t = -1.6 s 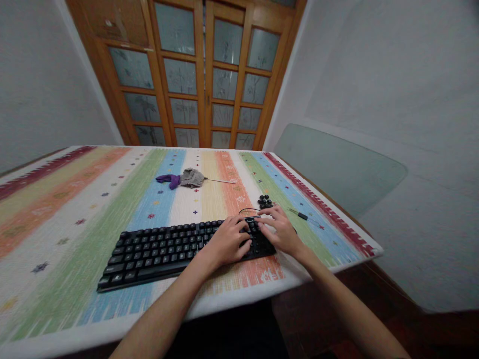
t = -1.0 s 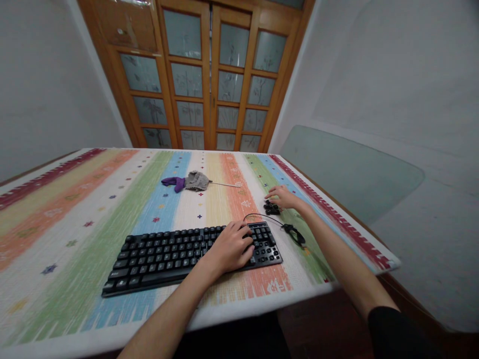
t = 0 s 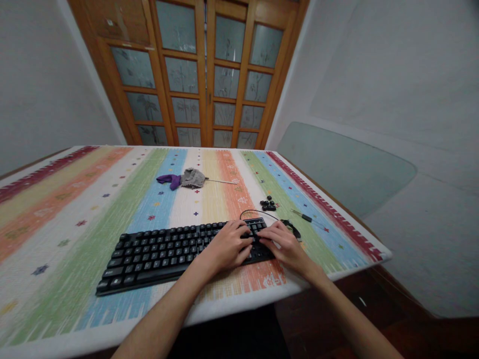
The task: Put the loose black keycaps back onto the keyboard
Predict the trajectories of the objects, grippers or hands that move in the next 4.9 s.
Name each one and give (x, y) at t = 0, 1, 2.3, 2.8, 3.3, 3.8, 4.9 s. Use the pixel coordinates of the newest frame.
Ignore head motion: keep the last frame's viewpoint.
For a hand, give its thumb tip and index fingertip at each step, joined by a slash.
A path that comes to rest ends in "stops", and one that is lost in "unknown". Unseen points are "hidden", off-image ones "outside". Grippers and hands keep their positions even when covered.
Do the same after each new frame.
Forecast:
small black keycap: (269, 198) (269, 198) (269, 198) (269, 197) (263, 235) (262, 235) (262, 238)
right hand: (262, 240)/(254, 236) (259, 241)/(257, 243) (271, 198)/(266, 199) (271, 199)/(267, 197) (268, 241)/(262, 242) (268, 241)/(260, 239) (266, 240)/(267, 246)

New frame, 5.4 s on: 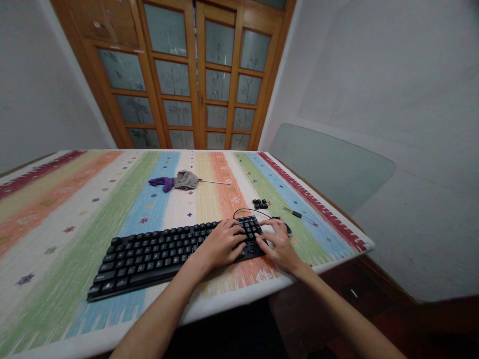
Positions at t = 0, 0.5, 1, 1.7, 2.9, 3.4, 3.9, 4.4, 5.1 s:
small black keycap: (255, 201) (255, 201) (253, 200) (248, 239) (248, 245) stops
small black keycap: (259, 201) (259, 201) (259, 201) (259, 201) (259, 201) (259, 201) (259, 201) (257, 201) (253, 241)
left hand: (245, 245)/(249, 242) (244, 235)/(243, 235) (233, 229)/(243, 216) (236, 237)/(240, 237) (236, 242)/(244, 245) (237, 243)/(245, 245) (237, 243)/(242, 246) (237, 244)/(241, 246) (240, 248)/(244, 251)
right hand: (260, 237)/(257, 242) (262, 200)/(259, 198) (254, 200)/(252, 202) (251, 242)/(248, 241) (251, 251)/(250, 250) (252, 248)/(249, 245) (265, 199)/(261, 200) (261, 199)/(258, 201) (257, 245)/(254, 243)

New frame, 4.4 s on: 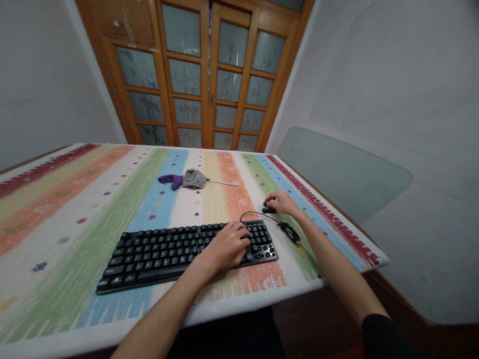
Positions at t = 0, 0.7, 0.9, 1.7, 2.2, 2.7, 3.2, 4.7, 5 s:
small black keycap: (265, 204) (262, 246) (261, 246) (260, 246) (261, 248) (261, 247) (261, 247) hidden hidden
small black keycap: (273, 206) (273, 206) (273, 206) (273, 206) (273, 206) (273, 206) (272, 205) (267, 244) (266, 246)
left hand: (243, 247)/(248, 249) (246, 251)/(250, 255) (246, 250)/(252, 253) (250, 253)/(263, 249) (254, 254)/(264, 250) (252, 252)/(260, 248) (246, 245)/(253, 243) (245, 248)/(252, 249) (246, 248)/(253, 248)
right hand: (268, 203)/(265, 204) (265, 250)/(261, 247) (265, 250)/(261, 249) (267, 250)/(261, 248) (266, 251)/(266, 256) (277, 225)/(272, 222) (275, 206)/(270, 207) (272, 249)/(265, 247) (272, 248)/(264, 246)

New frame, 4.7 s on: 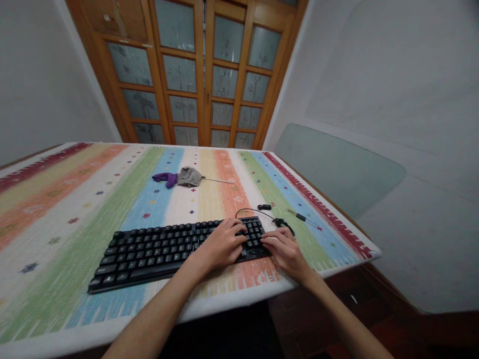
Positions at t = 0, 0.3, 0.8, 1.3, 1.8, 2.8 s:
small black keycap: (260, 206) (260, 206) (260, 206) (260, 207) (255, 216) (256, 249)
right hand: (266, 244)/(260, 243) (267, 244)/(259, 242) (264, 246)/(263, 251) (263, 208)/(259, 206) (260, 217)/(257, 217) (260, 253)/(255, 253)

